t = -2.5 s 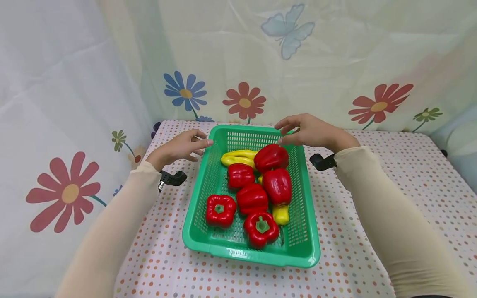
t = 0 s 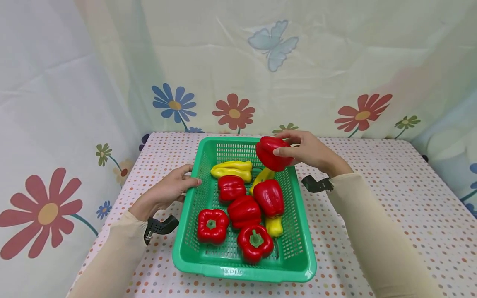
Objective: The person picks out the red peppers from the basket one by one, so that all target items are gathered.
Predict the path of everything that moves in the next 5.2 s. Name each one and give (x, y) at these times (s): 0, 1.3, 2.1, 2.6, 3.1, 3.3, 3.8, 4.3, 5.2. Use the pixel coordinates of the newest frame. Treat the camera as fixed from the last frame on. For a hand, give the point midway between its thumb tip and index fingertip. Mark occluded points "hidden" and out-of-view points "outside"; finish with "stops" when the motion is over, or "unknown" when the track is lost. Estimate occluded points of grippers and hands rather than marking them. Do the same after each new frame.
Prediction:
red bell pepper: (274, 154) (310, 153) (313, 159) (312, 164) (309, 168) stops
right hand: (285, 147) (326, 145) (329, 153) (329, 159) (328, 163) (327, 163) (328, 165) (330, 165) (331, 163)

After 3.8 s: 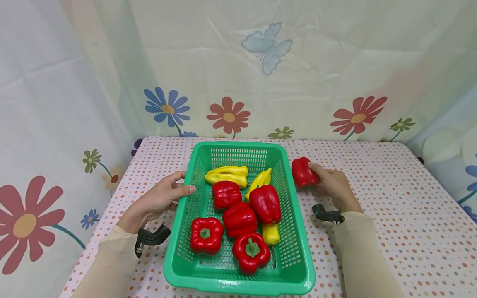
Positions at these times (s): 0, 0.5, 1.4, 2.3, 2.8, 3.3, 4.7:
red bell pepper: (265, 204) (265, 204) (265, 204) (265, 204) (265, 204) (265, 204) (260, 193)
right hand: (325, 169) (327, 168) (328, 166) (335, 150) (305, 149) (272, 179) (267, 185)

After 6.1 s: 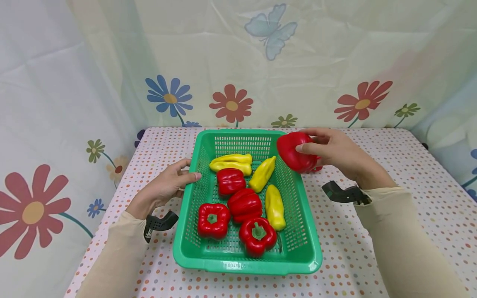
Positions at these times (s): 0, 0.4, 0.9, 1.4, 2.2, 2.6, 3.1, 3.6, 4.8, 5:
red bell pepper: (297, 152) (308, 148) (316, 143) (324, 142) (335, 142) (338, 143) (341, 145) (340, 149) (336, 156) (336, 156)
right hand: (308, 141) (319, 137) (330, 131) (338, 132) (349, 131) (353, 132) (357, 136) (357, 139) (355, 147) (355, 148)

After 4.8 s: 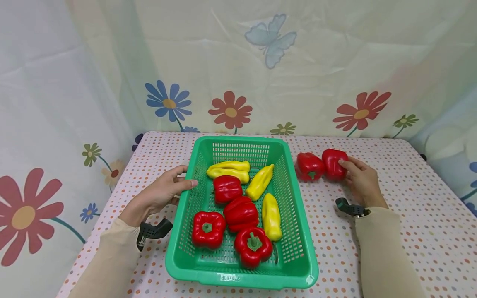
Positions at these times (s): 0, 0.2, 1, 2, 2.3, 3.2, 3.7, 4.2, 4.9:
right hand: (354, 156) (354, 156) (355, 158) (359, 158) (360, 156) (363, 137) (305, 143) (262, 164) (237, 176)

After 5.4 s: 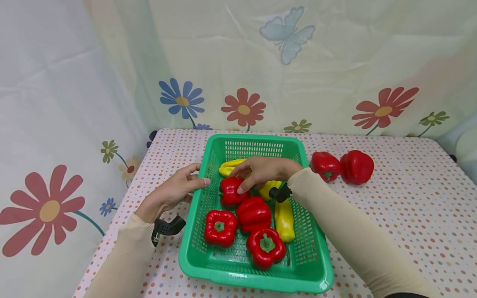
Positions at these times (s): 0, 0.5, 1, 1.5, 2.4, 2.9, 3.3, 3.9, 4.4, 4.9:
red bell pepper: (234, 191) (229, 194) (228, 194) (229, 191) (258, 175) (276, 173) (290, 174) (313, 172) (333, 175) (343, 183)
right hand: (245, 186) (240, 191) (238, 191) (240, 186) (271, 169) (293, 167) (308, 167) (336, 168) (358, 170) (367, 178)

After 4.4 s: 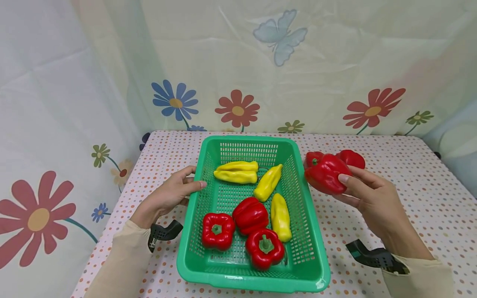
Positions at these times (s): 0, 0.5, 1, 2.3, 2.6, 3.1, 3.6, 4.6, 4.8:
red bell pepper: (327, 174) (337, 181) (332, 187) (329, 192) stops
right hand: (351, 169) (359, 176) (354, 184) (350, 190) (349, 190) (347, 189) (350, 192) (355, 191) (357, 190)

